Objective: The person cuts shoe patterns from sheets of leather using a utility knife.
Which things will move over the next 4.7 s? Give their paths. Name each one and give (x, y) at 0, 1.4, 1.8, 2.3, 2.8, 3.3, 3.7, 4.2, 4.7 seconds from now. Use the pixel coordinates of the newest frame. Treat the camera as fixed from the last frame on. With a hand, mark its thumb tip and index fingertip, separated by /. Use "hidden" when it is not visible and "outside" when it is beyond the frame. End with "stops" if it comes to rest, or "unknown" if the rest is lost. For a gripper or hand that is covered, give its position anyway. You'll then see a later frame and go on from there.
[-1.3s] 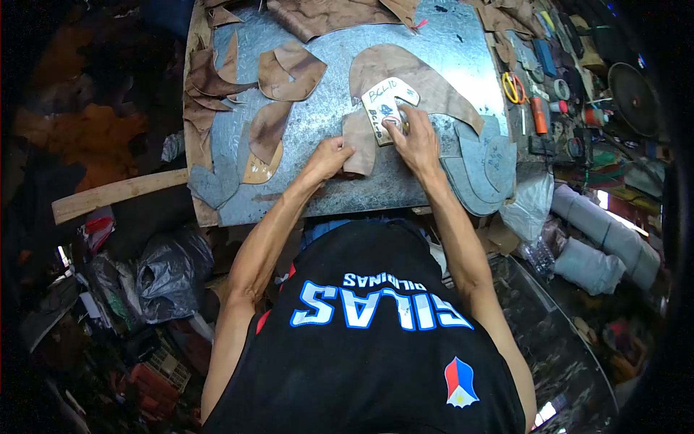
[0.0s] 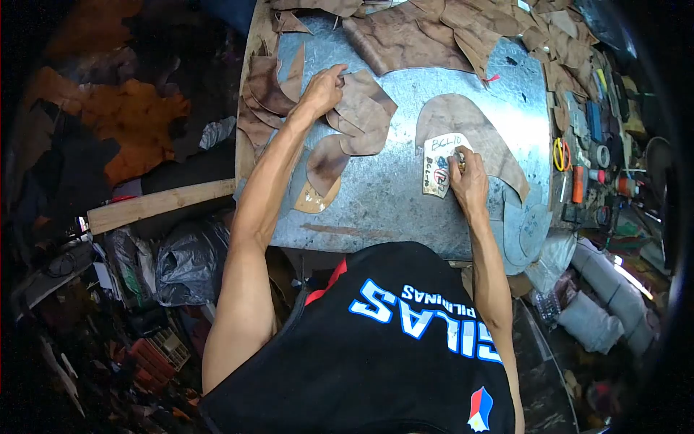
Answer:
utility knife: (461, 163) (460, 160) (476, 159) (456, 207) (454, 203) (486, 224) (499, 249) (491, 270) (504, 226)
curved pattern template, white on one side and grey on the other: (439, 158) (437, 161) (443, 159) (424, 184) (430, 188) (437, 208) (484, 209) (478, 231) (469, 200)
large curved brown leather sheet: (468, 126) (468, 126) (468, 126) (468, 126) (468, 126) (468, 126) (477, 139) (459, 131) (423, 159)
left hand: (338, 88)/(344, 67) (345, 74)/(349, 62) (423, 192)/(432, 155) (407, 225)/(420, 198) (430, 200)/(419, 167) (429, 187)/(435, 186) (460, 141)/(463, 120) (460, 112)/(453, 107) (414, 190)/(407, 199)
right hand: (452, 160)/(459, 149) (452, 159)/(459, 148) (470, 156)/(477, 143) (446, 195)/(444, 186) (450, 200)/(461, 183) (473, 223)/(468, 207) (488, 241)/(487, 235) (483, 262)/(490, 252) (495, 220)/(497, 204)

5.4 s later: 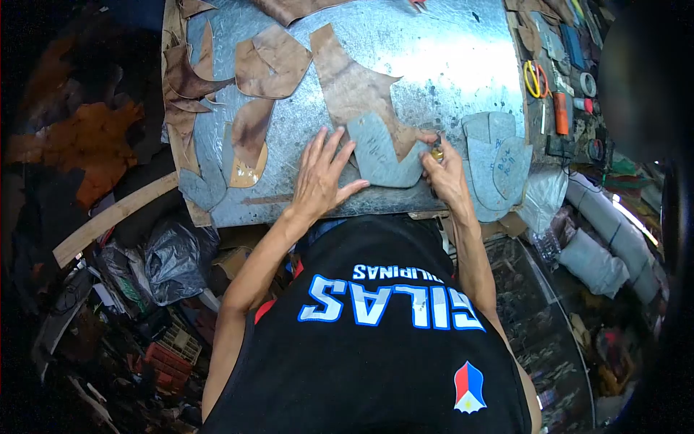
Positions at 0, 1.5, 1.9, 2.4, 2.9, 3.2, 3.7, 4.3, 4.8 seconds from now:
utility knife: (437, 153) (429, 169) (440, 169) (381, 199) (364, 121) (362, 119) (360, 121) (354, 175) (417, 179)
curved pattern template, white on one side and grey on the other: (380, 157) (382, 143) (382, 143) (386, 146) stops
left hand: (364, 183)/(352, 145) (360, 163)/(363, 124) (362, 154)/(363, 123) (373, 158)/(375, 139) (425, 162)/(406, 125) (424, 165)/(406, 124) (425, 164)/(406, 122) (411, 178)/(412, 132) (379, 158)/(375, 141)
right hand: (421, 156)/(417, 143) (421, 168)/(431, 147) (429, 166)/(441, 145) (389, 218)/(385, 197) (363, 131)/(369, 117) (359, 125)/(366, 111) (357, 122)/(362, 117) (354, 188)/(362, 173) (417, 187)/(423, 168)

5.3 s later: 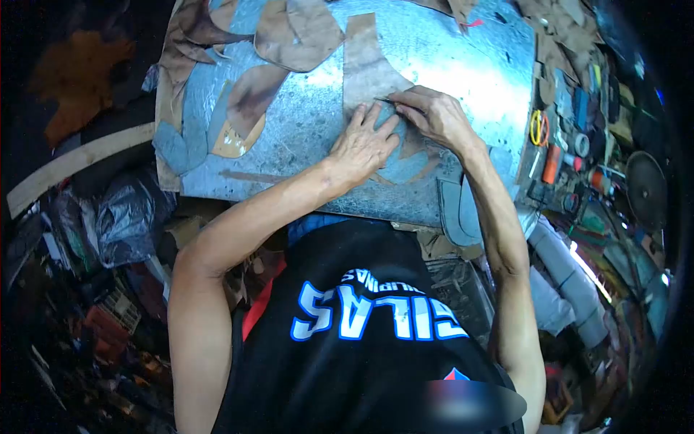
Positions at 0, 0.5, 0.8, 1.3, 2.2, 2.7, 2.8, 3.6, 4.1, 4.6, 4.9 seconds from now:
utility knife: (390, 102) (389, 102) (392, 101) (459, 101) (410, 123) (410, 140) (408, 141) (401, 175) (401, 180) (423, 142) (429, 141)
left hand: (381, 160)/(389, 137) (379, 161)/(391, 138) (381, 162)/(393, 139) (380, 162)/(393, 136) (380, 160)/(396, 126) (380, 161)/(396, 131) (380, 165)/(395, 141) (382, 163)/(392, 147) (382, 163)/(391, 146) (383, 158)/(391, 145) (386, 156)/(400, 148)
right hand: (402, 107)/(397, 96) (403, 106)/(397, 97) (405, 102)/(396, 93) (468, 110)/(459, 97) (413, 130)/(415, 116) (410, 148)/(414, 137) (410, 149)/(414, 138) (402, 180)/(407, 168) (402, 184)/(406, 174) (434, 158)/(417, 152) (438, 160)/(425, 150)

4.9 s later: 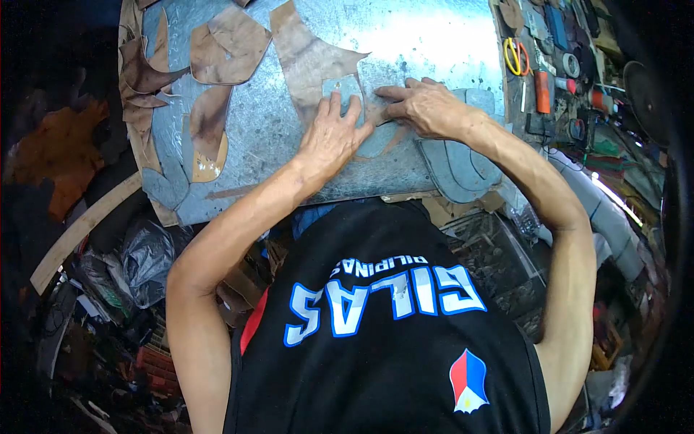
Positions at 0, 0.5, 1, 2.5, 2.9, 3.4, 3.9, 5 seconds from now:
utility knife: (390, 104) (395, 111) (417, 105) (405, 140) (400, 149) (395, 151) (376, 172) (339, 158)
left hand: (350, 134)/(362, 121) (358, 141)/(378, 131) (357, 144)/(377, 132) (359, 140)/(377, 130) (359, 140)/(378, 130) (360, 139)/(378, 130) (362, 140)/(376, 130) (336, 129)/(349, 111)
right hand: (406, 121)/(389, 114) (413, 112)/(396, 106) (427, 118)/(415, 106) (410, 152)/(410, 135) (401, 154)/(407, 140) (395, 155)/(400, 147) (373, 175)/(382, 168) (351, 165)/(338, 150)

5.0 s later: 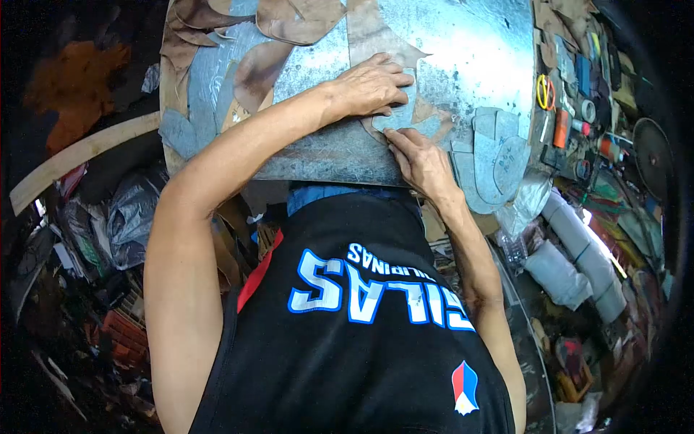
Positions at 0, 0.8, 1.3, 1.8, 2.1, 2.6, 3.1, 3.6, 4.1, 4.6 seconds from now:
utility knife: (387, 140) (401, 149) (416, 154) (424, 155) (429, 153) (433, 148) (436, 142) (444, 123) (451, 171) (468, 234)
small brown leather scrap: hidden hidden hidden hidden hidden hidden hidden (425, 112) (431, 160) hidden
left hand: (387, 114)/(403, 101) (379, 117)/(404, 99) (399, 131)/(410, 98) (398, 130)/(409, 98) (397, 131)/(408, 98) (396, 128)/(407, 98) (396, 129)/(407, 97) (400, 135)/(405, 106) (400, 135)/(405, 105) (371, 130)/(376, 88)
right hand: (398, 149)/(389, 132) (413, 159)/(404, 142) (425, 161)/(418, 149) (435, 161)/(429, 152) (439, 158)/(431, 150) (444, 148)/(434, 142) (446, 140)/(435, 134) (442, 132)/(448, 109) (449, 182)/(457, 175) (455, 230)/(467, 222)

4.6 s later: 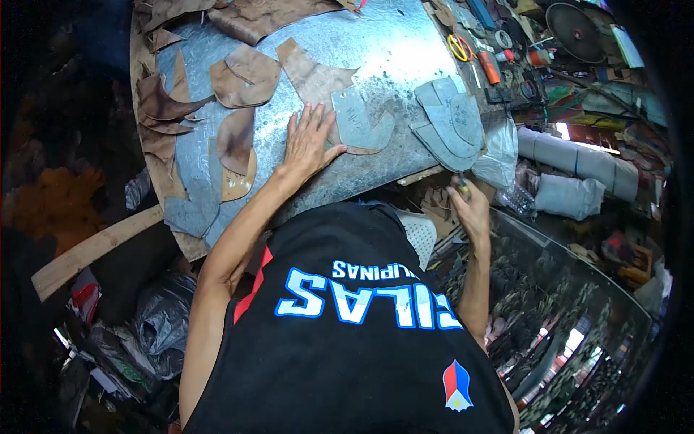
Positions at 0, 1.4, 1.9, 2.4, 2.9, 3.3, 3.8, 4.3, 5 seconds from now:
utility knife: (462, 188) (431, 131) (389, 140) (399, 116) (326, 95) (410, 122) (430, 107) (473, 113) (514, 65)
curved pattern template, white on one side and grey on the other: (359, 126) (406, 94) (399, 90) (399, 90) (399, 90) (399, 90) (402, 88) (443, 89) (470, 49)
cut brown leather shoe piece: hidden (358, 127) (352, 117) (362, 86) (243, 78) hidden hidden hidden hidden
stack of cut brown leather pieces: (244, 78) (244, 78) (244, 78) (244, 78) (247, 78) (243, 78) (246, 72) outside (437, 16)
left hand: (342, 148)/(331, 113) (345, 148)/(333, 113) (347, 150)/(331, 111) (346, 121)/(334, 107) (228, 92)/(228, 87) (230, 91)/(222, 99) (239, 87)/(229, 82) (371, 9)/(359, 1) (355, 41)/(335, 37)
right hand: (449, 190)/(456, 179) (422, 118)/(423, 121) (372, 120)/(376, 118) (378, 103)/(383, 81) (304, 103)/(310, 82) (391, 120)/(396, 113) (417, 110)/(437, 104) (462, 105)/(462, 105) (502, 60)/(500, 57)

